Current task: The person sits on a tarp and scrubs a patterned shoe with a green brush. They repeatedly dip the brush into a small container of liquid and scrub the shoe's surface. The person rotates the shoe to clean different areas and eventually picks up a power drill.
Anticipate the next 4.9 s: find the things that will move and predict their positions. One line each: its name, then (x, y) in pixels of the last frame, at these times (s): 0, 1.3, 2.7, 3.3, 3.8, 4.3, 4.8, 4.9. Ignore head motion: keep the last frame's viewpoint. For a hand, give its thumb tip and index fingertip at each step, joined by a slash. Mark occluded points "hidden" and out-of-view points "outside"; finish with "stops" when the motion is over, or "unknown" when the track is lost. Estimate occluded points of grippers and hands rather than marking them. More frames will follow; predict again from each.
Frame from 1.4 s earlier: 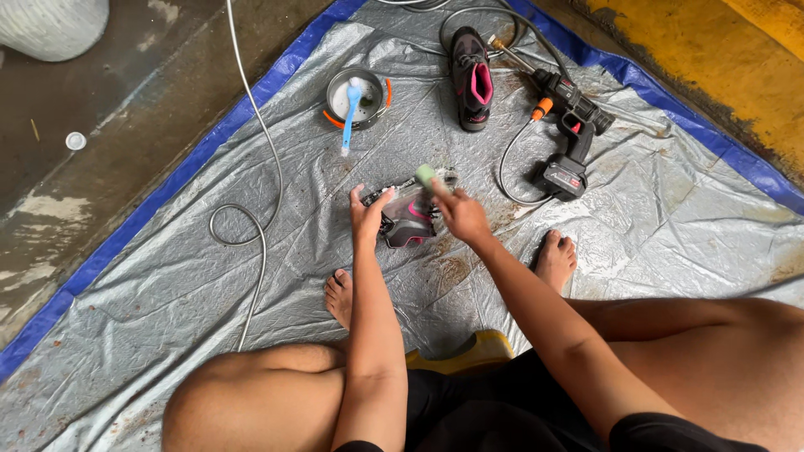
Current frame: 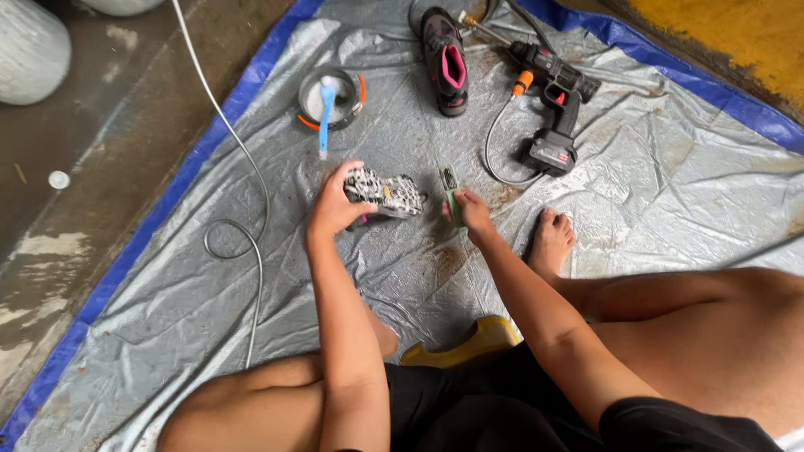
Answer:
black and pink shoe with patterned sole: (383, 196) (392, 151) (425, 109) (425, 109) (412, 156) stops
green scrub brush: (451, 196) (438, 156) hidden (449, 167) stops
drill-shaped cordless pressure washer: (559, 98) (559, 98) (547, 91) (522, 73) (483, 60) (507, 87) (493, 91) (490, 89)
left hand: (375, 214)/(361, 166) (397, 154)/(375, 110) (469, 133)/(464, 104) (464, 115)/(464, 91) (423, 145)/(412, 100) (406, 151)/(394, 106) (405, 146)/(403, 102) (406, 146)/(404, 103)
right hand: (447, 190)/(441, 195) (436, 181)/(440, 181) (544, 122)/(563, 111) (508, 98)/(525, 85) (493, 89)/(483, 64) (518, 117)/(514, 96) (513, 121)/(505, 103) (510, 113)/(504, 97)

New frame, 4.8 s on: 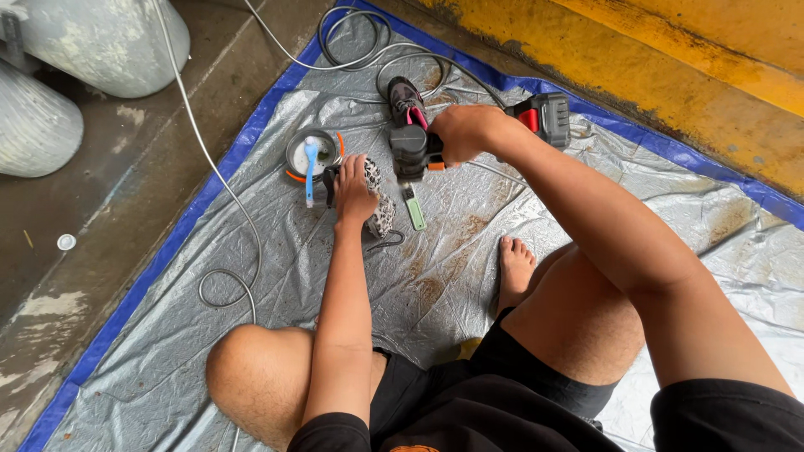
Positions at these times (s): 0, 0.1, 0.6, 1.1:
drill-shaped cordless pressure washer: (431, 142) (429, 140) (461, 119) (471, 124)
left hand: (369, 191)/(364, 153) (370, 191)/(365, 154) (358, 169)/(362, 154) (344, 162)/(353, 152)
right hand: (452, 165)/(446, 150) (449, 159)/(444, 146) (467, 147)/(483, 121) (481, 150)/(495, 121)

